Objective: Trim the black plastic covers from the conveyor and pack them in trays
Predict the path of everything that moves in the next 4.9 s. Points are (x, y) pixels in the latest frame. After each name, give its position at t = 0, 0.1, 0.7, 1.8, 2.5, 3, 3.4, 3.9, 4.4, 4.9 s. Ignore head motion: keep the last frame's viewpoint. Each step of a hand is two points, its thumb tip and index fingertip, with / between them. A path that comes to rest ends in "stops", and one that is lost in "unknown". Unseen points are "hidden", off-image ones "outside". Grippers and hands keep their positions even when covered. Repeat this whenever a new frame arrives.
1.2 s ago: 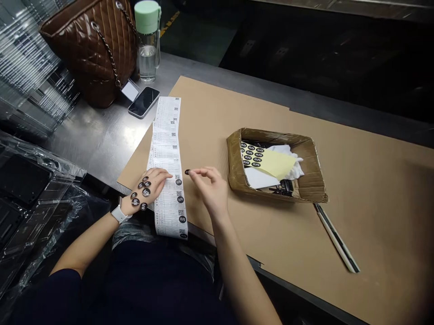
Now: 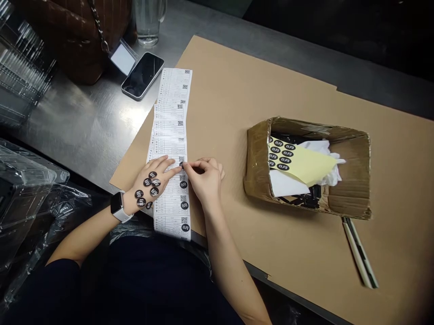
white printed label strip: (170, 149) (170, 149) (169, 154) (169, 162) (170, 148) (170, 149) (168, 157) (167, 157) (168, 155) (167, 160)
round black sticker: hidden hidden hidden hidden hidden hidden hidden (152, 192) (157, 192) (171, 191)
left hand: (167, 175)/(181, 169) (168, 175)/(180, 170) (170, 175)/(181, 166) (164, 163)/(173, 157) (167, 160)/(176, 154) (167, 158)/(178, 154) (167, 156)/(178, 148) (170, 172)/(176, 166) (171, 175)/(176, 169) (168, 166)/(175, 162)
right hand: (184, 161)/(186, 168) (184, 162)/(186, 167) (172, 183)/(168, 176) (188, 151)/(187, 151) (183, 148)/(183, 152) (183, 150)/(189, 150) (188, 153)/(188, 147) (160, 189)/(163, 185) (163, 192)/(166, 190) (177, 179)/(181, 181)

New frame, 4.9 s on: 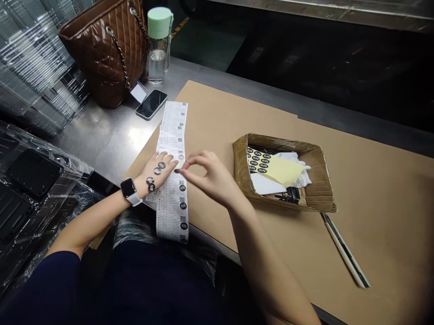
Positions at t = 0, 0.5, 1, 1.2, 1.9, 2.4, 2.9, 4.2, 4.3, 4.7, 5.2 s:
white printed label strip: (172, 162) (172, 167) (174, 165) (174, 165) (173, 166) (174, 165) (173, 169) (213, 151) stops
white printed label strip: hidden hidden (153, 190) (153, 190) (153, 190) (153, 190) (153, 190) (153, 190) (153, 190) (164, 157) (165, 159)
round black sticker: (177, 171) (183, 156) (185, 145) (183, 148) (182, 147) (227, 117) stops
round black sticker: hidden hidden hidden hidden hidden hidden hidden hidden hidden (182, 198) (173, 209)
left hand: (172, 166)/(178, 165) (182, 156)/(183, 159) (174, 149)/(178, 149) (173, 149)/(178, 149) (173, 150)/(178, 149) (172, 150)/(178, 150) (168, 159)/(173, 150) (179, 201)/(189, 206) (180, 202)/(189, 207) (156, 198)/(166, 192) (160, 204)/(170, 197)
right hand: (180, 169)/(183, 171) (185, 154)/(187, 153) (187, 141)/(188, 143) (184, 143)/(186, 146) (183, 143)/(185, 147) (189, 142)/(191, 140) (173, 201)/(171, 183) (168, 205)/(165, 205) (169, 206)/(167, 207) (185, 200)/(184, 199) (175, 207)/(176, 210)

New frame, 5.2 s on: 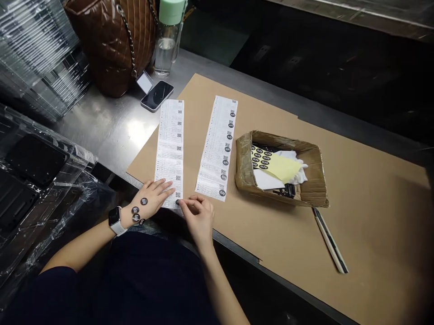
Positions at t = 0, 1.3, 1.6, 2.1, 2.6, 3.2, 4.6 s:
round black sticker: hidden (143, 216) (160, 201) (180, 183) stops
left hand: (165, 196)/(174, 190) (168, 193)/(174, 188) (169, 193)/(176, 187) (167, 190)/(175, 187) (167, 191)/(174, 187) (167, 191)/(174, 188) (170, 182)/(175, 179)
right hand: (181, 199)/(180, 202) (157, 214)/(152, 209) (156, 215)/(152, 216) (181, 180)/(181, 184) (181, 180)/(181, 185) (183, 179)/(186, 179) (187, 170)/(188, 173)

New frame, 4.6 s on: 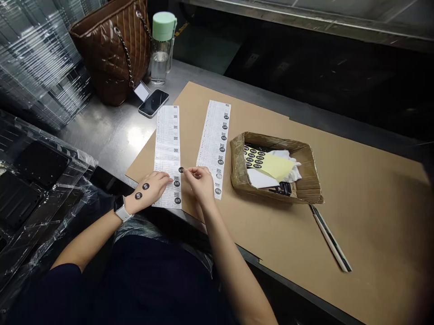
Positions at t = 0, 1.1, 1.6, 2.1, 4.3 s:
round black sticker: hidden hidden (153, 179) (162, 167) hidden
round black sticker: (138, 196) (146, 189) (147, 188) hidden hidden
left hand: (167, 183)/(172, 180) (166, 174)/(175, 172) (166, 173)/(174, 170) unknown
right hand: (184, 171)/(185, 174) (178, 168)/(182, 172) (177, 168)/(175, 165) (167, 165)/(165, 167) (149, 181)/(149, 183)

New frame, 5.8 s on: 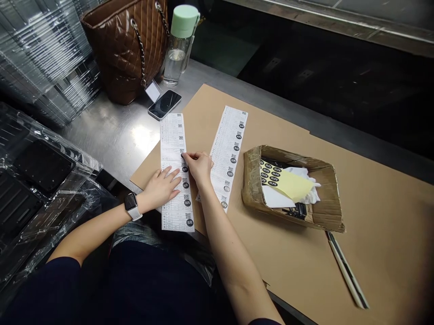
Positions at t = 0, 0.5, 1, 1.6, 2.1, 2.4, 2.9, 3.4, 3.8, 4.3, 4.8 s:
yellow sticker sheet: (285, 181) (285, 181) (281, 172) (234, 181) (206, 199) (202, 202) (195, 202) (198, 178) (198, 174) (192, 193) (179, 208)
round black sticker: hidden hidden hidden hidden hidden hidden hidden (176, 212) (184, 197) (192, 182) (197, 138)
left hand: (179, 190)/(179, 179) (177, 189)/(179, 179) (201, 186)/(204, 184) (233, 193)/(227, 169) (200, 186)/(208, 153) (191, 186)/(198, 150) (185, 187)/(184, 151) (184, 173)/(167, 142) (183, 174)/(169, 143) (179, 183)/(196, 177) (172, 191)/(183, 201)
right hand: (184, 153)/(184, 157) (198, 155)/(196, 148) (286, 184)/(281, 182) (235, 197)/(229, 186) (213, 185)/(201, 184) (206, 183)/(198, 181) (200, 182)/(191, 185) (182, 212)/(179, 208) (203, 196)/(194, 196) (201, 183)/(194, 175) (198, 136)/(197, 139)

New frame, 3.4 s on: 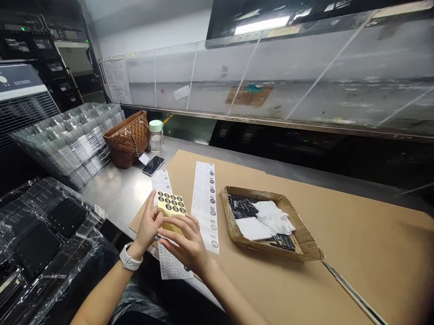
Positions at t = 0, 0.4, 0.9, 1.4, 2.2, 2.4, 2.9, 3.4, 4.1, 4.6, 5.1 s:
yellow sticker sheet: (171, 212) (171, 209) (171, 226) (168, 246) (172, 248) (172, 249) (172, 249) (160, 214) (161, 225) (159, 222) (164, 208)
round black sticker: (157, 237) (162, 226) (168, 215) (174, 186) (168, 187) stops
left hand: (163, 211)/(153, 191) (163, 212)/(153, 192) (163, 220)/(174, 215) (161, 232)/(170, 239) (168, 238)/(175, 247) (169, 238)/(175, 247) (169, 238)/(175, 247) (158, 219)/(156, 206) (156, 228)/(159, 210) (157, 229)/(156, 212) (158, 215)/(147, 198)
right hand: (161, 237)/(158, 233) (173, 223)/(166, 223) (174, 217)/(169, 211) (176, 186)/(176, 188) (169, 190)/(170, 192) (170, 191)/(170, 191) (169, 188)/(171, 184) (164, 214)/(163, 205) (162, 218)/(161, 219) (161, 221)/(160, 222) (156, 236)/(155, 224)

